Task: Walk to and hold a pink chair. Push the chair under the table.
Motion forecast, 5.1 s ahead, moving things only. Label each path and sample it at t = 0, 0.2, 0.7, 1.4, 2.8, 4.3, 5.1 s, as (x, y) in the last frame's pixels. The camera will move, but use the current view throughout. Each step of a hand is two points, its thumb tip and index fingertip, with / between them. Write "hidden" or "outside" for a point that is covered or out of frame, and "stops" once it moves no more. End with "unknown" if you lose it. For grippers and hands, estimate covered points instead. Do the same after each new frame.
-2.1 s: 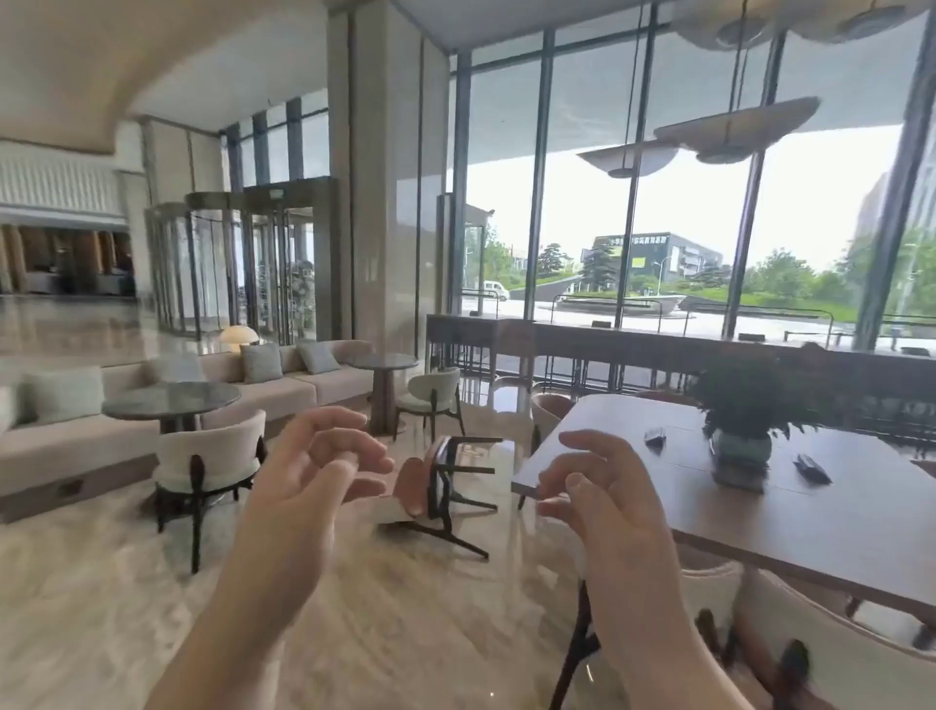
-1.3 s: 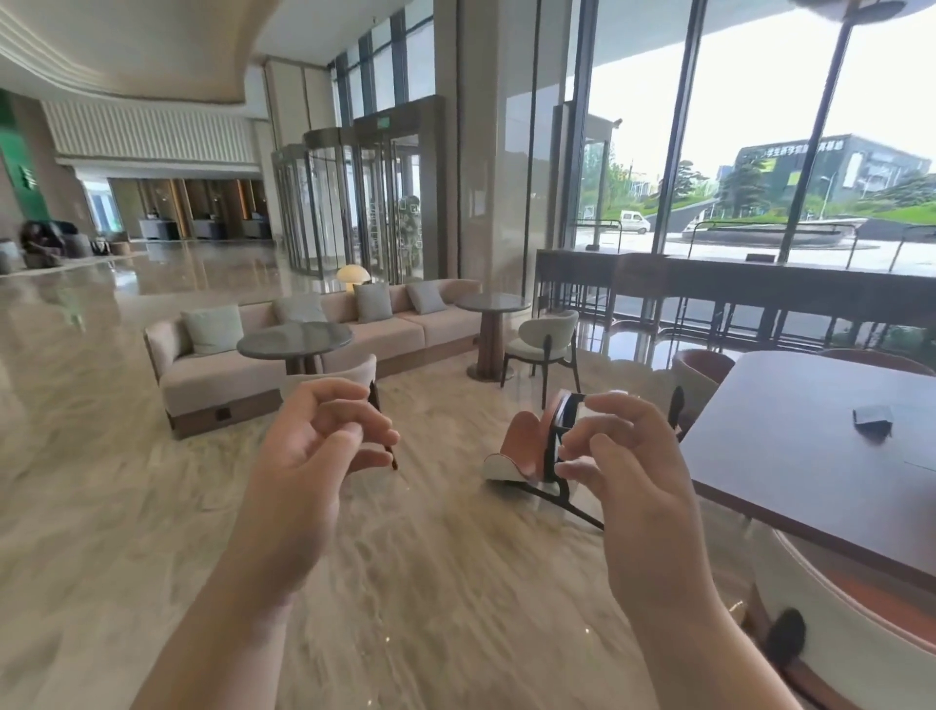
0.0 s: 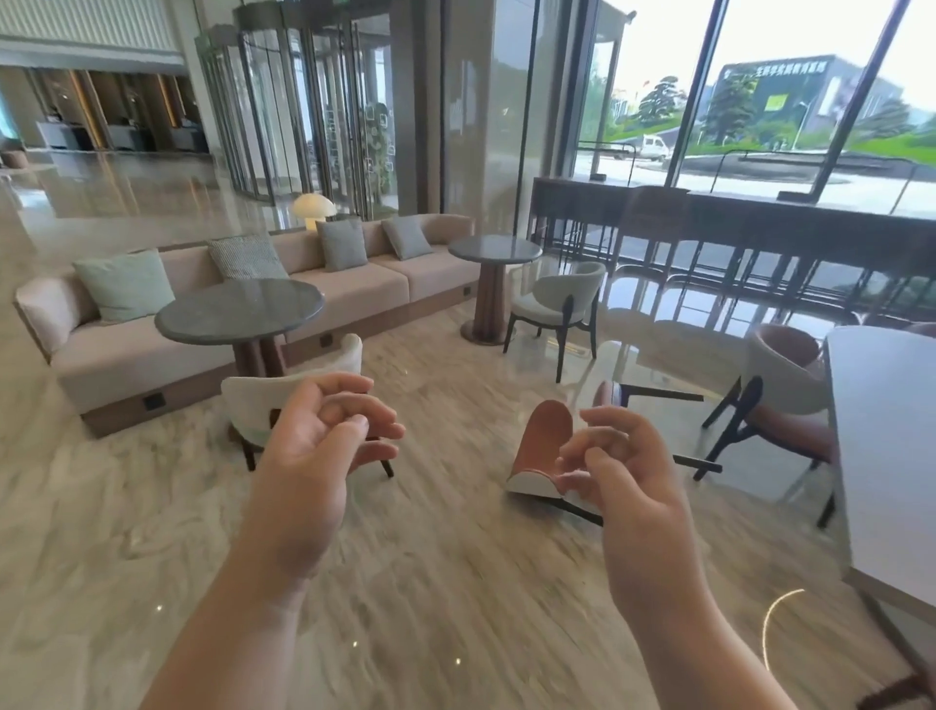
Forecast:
left hand: (349, 421)/(367, 388) (394, 362)/(408, 340) (451, 265)/(464, 247) (401, 228)/(408, 217) (553, 238)/(560, 235) (516, 437)/(516, 440) (518, 449)/(522, 450)
right hand: (593, 458)/(576, 422) (600, 391)/(590, 362) (582, 278)/(576, 260) (484, 236)/(480, 225) (575, 255)/(578, 249) (504, 470)/(506, 467) (508, 478)/(513, 482)

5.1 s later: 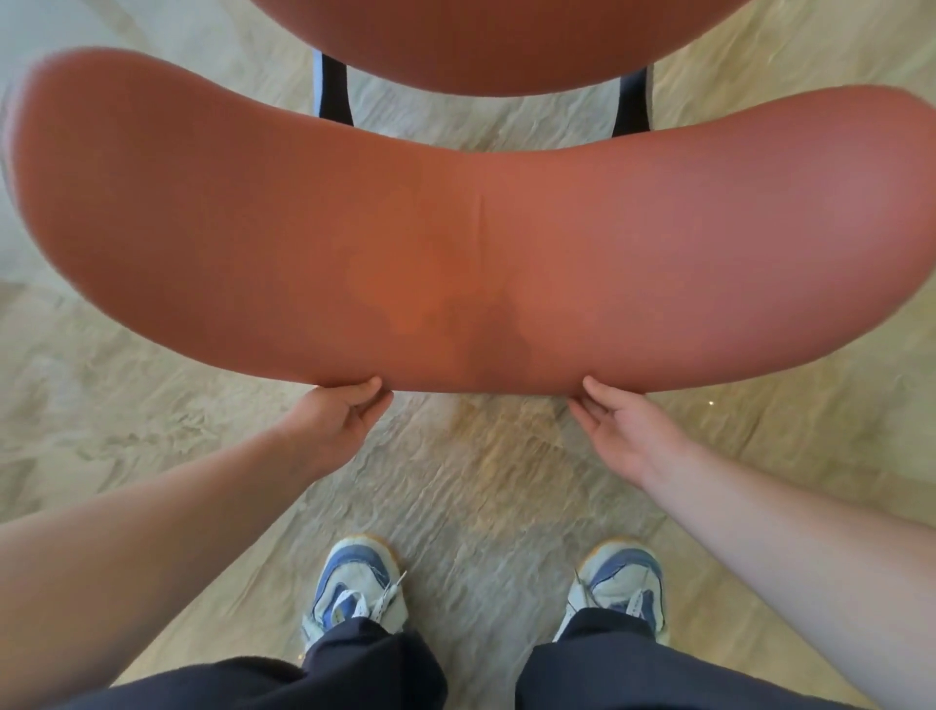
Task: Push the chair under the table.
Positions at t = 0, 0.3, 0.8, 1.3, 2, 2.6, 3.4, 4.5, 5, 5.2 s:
pink chair with white back: (480, 176) (484, 71) hidden hidden hidden hidden hidden hidden hidden hidden
left hand: (379, 387)/(375, 366) (341, 358)/(338, 336) outside unknown
right hand: (577, 385)/(586, 363) (623, 351)/(635, 328) outside unknown

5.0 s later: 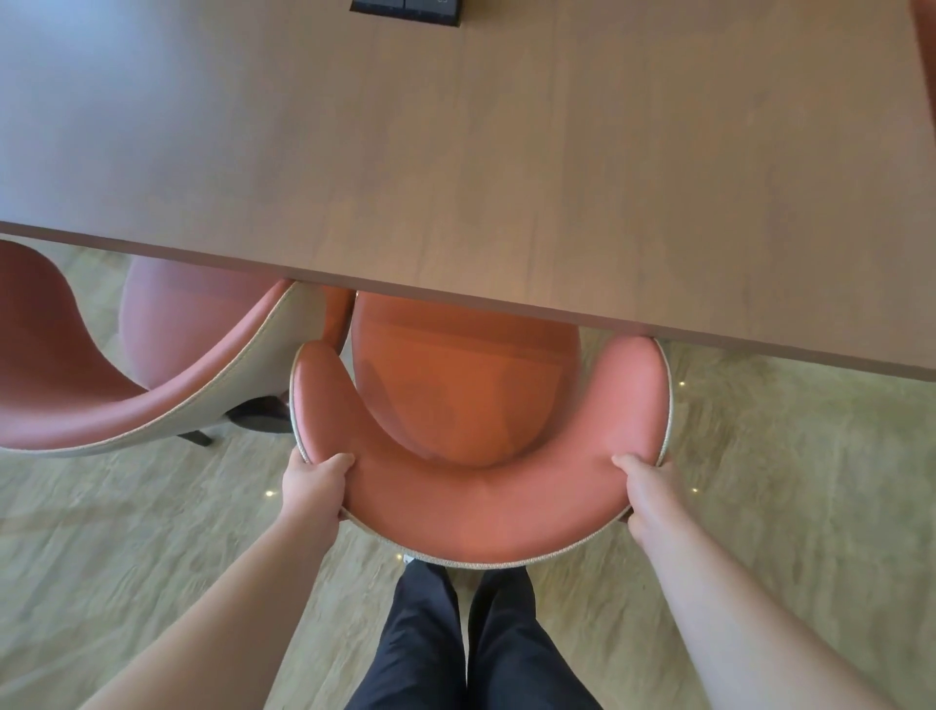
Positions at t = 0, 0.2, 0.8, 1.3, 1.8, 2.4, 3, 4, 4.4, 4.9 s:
pink chair with white back: (475, 436) (478, 437) (511, 453) (510, 460) (511, 457) (503, 435) (502, 425) (503, 411) stops
left hand: (346, 455)/(330, 445) (343, 447)/(332, 433) (384, 435)/(374, 418) (405, 414)/(371, 410) (377, 414)/(370, 395) (373, 382)/(365, 362) (373, 370)/(363, 352) (445, 481)/(448, 441) (444, 477)/(443, 449) (444, 476)/(440, 429)
right hand: (612, 460)/(625, 449) (618, 465)/(631, 454) (647, 511)/(662, 506) (652, 479)/(673, 490) (660, 493)/(676, 481) (650, 450)/(669, 435) (645, 427)/(663, 414) (557, 509)/(571, 459) (555, 511)/(562, 470) (551, 506)/(570, 458)

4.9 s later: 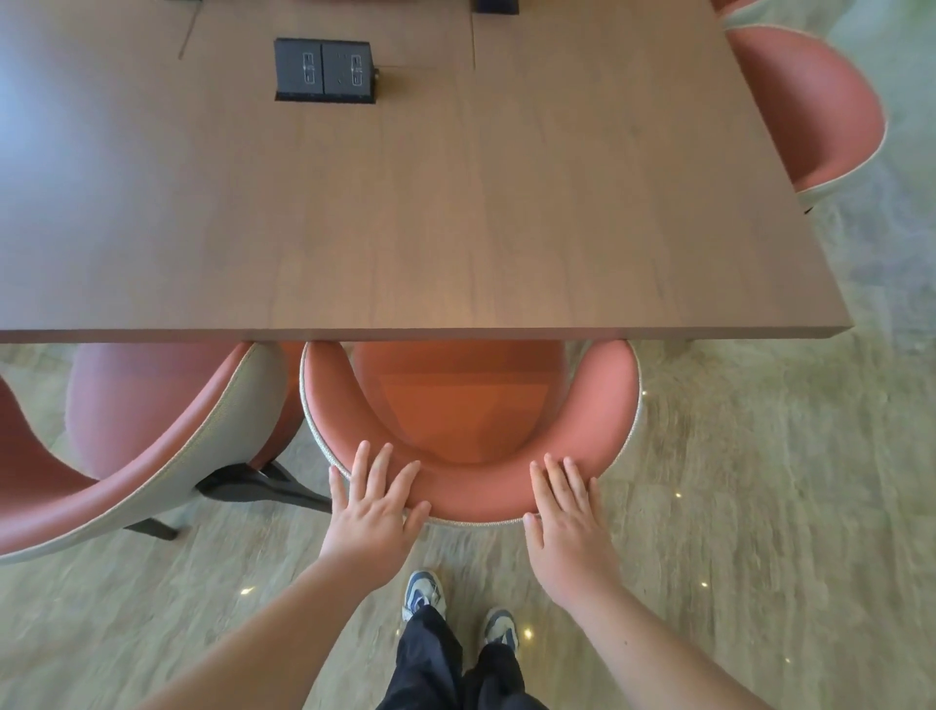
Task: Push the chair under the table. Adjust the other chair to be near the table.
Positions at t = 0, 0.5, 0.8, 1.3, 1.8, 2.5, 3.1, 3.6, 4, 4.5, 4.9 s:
left hand: (423, 498)/(413, 457) (374, 463)/(335, 454) (340, 477)/(318, 443) outside unknown
right hand: (527, 506)/(537, 458) (571, 468)/(623, 445) (589, 480)/(617, 447) outside unknown

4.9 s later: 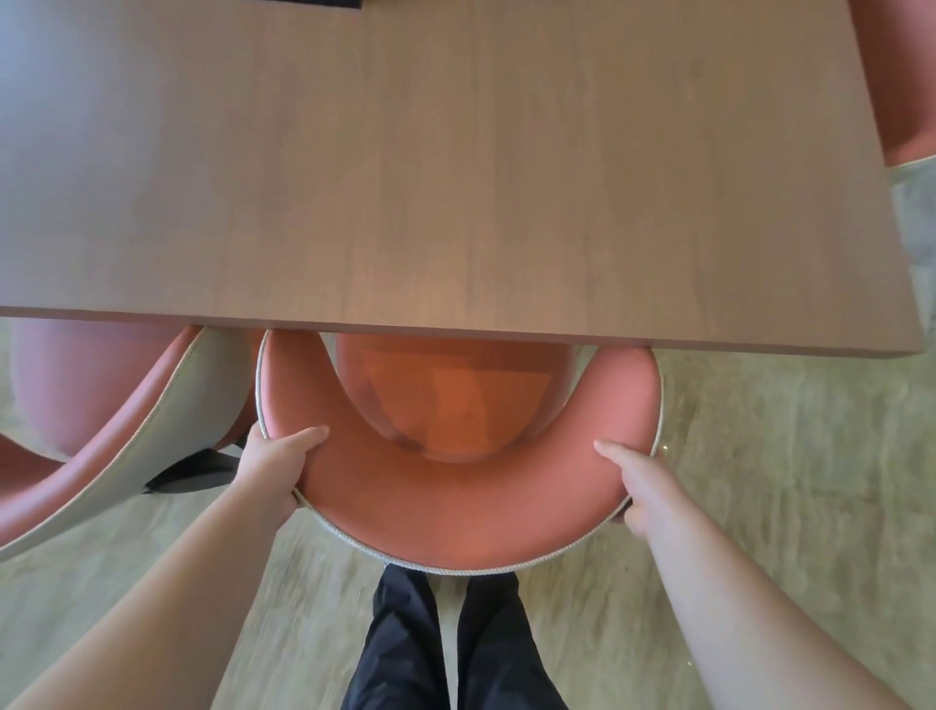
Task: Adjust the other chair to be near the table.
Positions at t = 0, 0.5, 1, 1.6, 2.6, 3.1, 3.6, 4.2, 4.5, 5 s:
pink chair with white back: (458, 447) (476, 455) (508, 455) (512, 448) (514, 426) stops
pink chair with white back: (102, 425) (102, 425) (102, 425) (102, 425) (102, 425) (102, 425) (102, 425) (102, 425) (102, 425) (79, 449)
left hand: (329, 429)/(297, 416) (326, 444)/(309, 421) (369, 441)/(351, 419) (381, 427)/(351, 415) outside outside outside outside outside outside
right hand: (589, 442)/(605, 441) (622, 468)/(634, 457) (662, 462)/(674, 451) (661, 442)/(678, 440) (530, 642)/(489, 598) outside outside outside (30, 466)/(97, 415) (91, 434)/(181, 440)

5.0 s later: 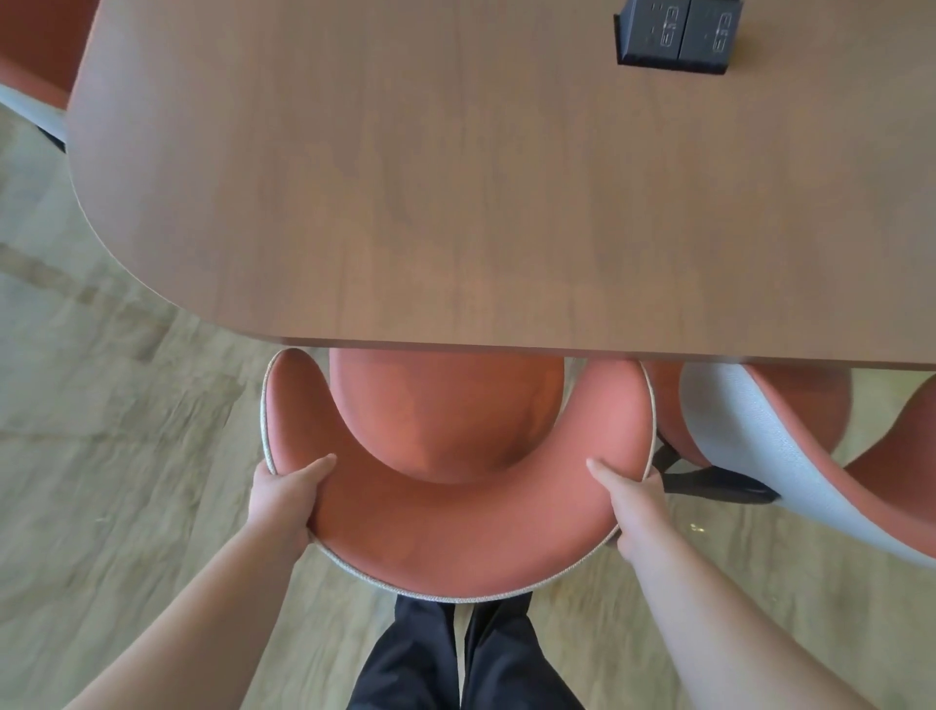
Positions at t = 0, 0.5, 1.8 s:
pink chair with white back: (453, 471) (463, 472) (484, 463)
left hand: (336, 455)/(300, 456) (324, 464)/(302, 457) (350, 442)/(326, 436)
right hand: (585, 461)/(625, 464) (603, 479)/(623, 469) (652, 467)/(670, 457)

